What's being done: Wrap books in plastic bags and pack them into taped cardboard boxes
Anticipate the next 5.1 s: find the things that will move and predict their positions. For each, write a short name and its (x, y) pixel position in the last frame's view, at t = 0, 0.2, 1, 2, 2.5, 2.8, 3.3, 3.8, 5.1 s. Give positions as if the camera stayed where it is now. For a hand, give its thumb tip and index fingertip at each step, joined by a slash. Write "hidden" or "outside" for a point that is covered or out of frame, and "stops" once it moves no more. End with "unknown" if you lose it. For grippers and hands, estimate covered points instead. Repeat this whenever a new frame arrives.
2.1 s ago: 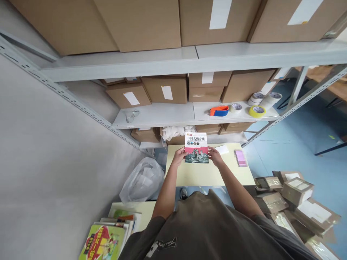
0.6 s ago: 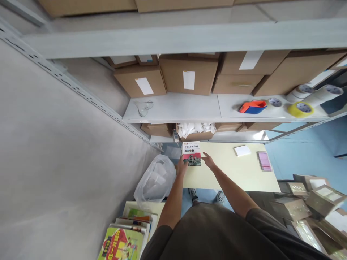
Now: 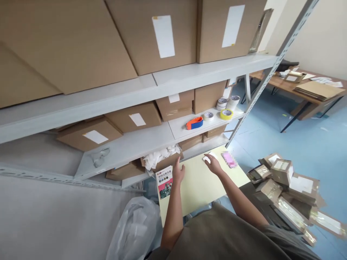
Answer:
orange and blue tape dispenser: (195, 123) (195, 123) (193, 125) (227, 173) (233, 173) (236, 175) stops
left hand: (183, 165)/(180, 156) (193, 155)/(190, 146) (192, 155)/(188, 146) (191, 179)/(190, 170) (206, 184)/(204, 175) (200, 192)/(196, 182) (168, 225)/(162, 215) outside (127, 247)/(124, 239)
right hand: (205, 160)/(203, 155) (210, 148)/(207, 143) (198, 126)/(195, 123) (230, 178)/(227, 174) (232, 176)/(232, 173) (217, 175)/(214, 168) (189, 192)/(184, 183) (152, 224)/(147, 215) (142, 232)/(139, 234)

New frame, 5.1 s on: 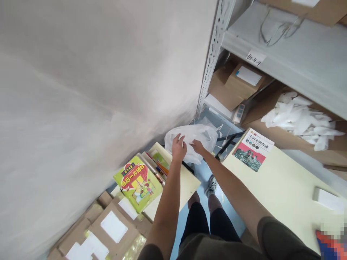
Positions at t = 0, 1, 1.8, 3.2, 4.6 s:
small translucent plastic bag: hidden (227, 157) (314, 236) (274, 191) (262, 192)
left hand: (183, 143)/(185, 135) (216, 168)/(218, 163) (288, 212)/(289, 205) (251, 160)/(253, 150) (240, 155)/(238, 152)
right hand: (191, 144)/(188, 142) (245, 178)/(241, 160) outside (317, 216)/(313, 218) (276, 226)/(277, 213)

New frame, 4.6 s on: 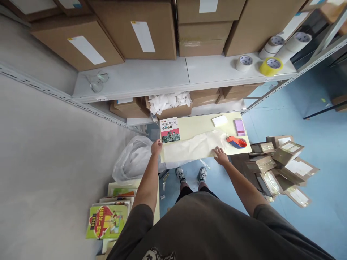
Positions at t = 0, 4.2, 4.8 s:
book with white, pink and green cover: (170, 130) (177, 146) (191, 144)
small translucent plastic bag: (192, 148) (200, 145) (205, 144)
left hand: (161, 143)/(162, 141) (174, 155)/(173, 148) (193, 152)/(190, 145)
right hand: (215, 157)/(213, 149) (182, 152)/(181, 149) (196, 144)/(196, 146)

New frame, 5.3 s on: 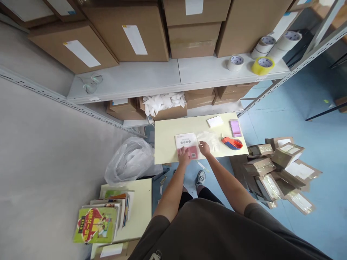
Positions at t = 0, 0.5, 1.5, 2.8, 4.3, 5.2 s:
book with white, pink and green cover: (187, 146) (183, 148) (197, 140) hidden (166, 135) (166, 135)
small translucent plastic bag: (198, 144) (192, 145) (198, 140) hidden (166, 133) (166, 133)
left hand: (190, 158)/(188, 149) (180, 152)/(178, 152) (193, 144)/(193, 144) unknown
right hand: (198, 146)/(198, 143) (191, 147)/(190, 144) (207, 141)/(206, 140) (170, 141)/(172, 136) (133, 259)/(121, 246) outside/(138, 253)

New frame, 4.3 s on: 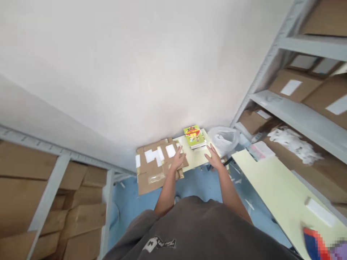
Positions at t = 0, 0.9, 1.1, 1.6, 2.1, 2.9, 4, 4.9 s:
cardboard box with white labels: (152, 158) (152, 158) (150, 160) (148, 160) (146, 160) (131, 158) (195, 135) (293, 148)
left hand: (186, 154)/(183, 147) (155, 172)/(151, 169) (152, 172)/(149, 170) unknown
right hand: (205, 155)/(206, 146) (176, 167)/(176, 160) (173, 168)/(173, 160) (164, 173)/(162, 165) (166, 172)/(166, 164) (153, 160)/(155, 157) (224, 144)/(222, 131) (317, 179)/(322, 171)

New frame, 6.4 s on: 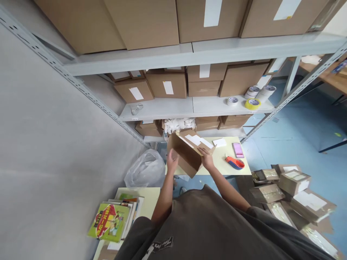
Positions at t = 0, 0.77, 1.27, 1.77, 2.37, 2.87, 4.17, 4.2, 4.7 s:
cardboard box with white labels: (189, 152) (197, 148) (197, 150) (197, 149) (197, 151) stops
left hand: (179, 156)/(172, 149) (181, 157)/(180, 151) (177, 159)/(178, 152) (180, 151)/(179, 149) (180, 152)/(181, 147) (185, 151)/(183, 141) (189, 153)/(187, 148) stops
right hand: (201, 156)/(197, 149) (206, 137)/(208, 139) (207, 138)/(209, 140) (214, 140)/(212, 138) (211, 137)/(209, 134) (209, 148)/(209, 145) (209, 152)/(213, 145) (209, 153)/(213, 146) (222, 157)/(223, 150)

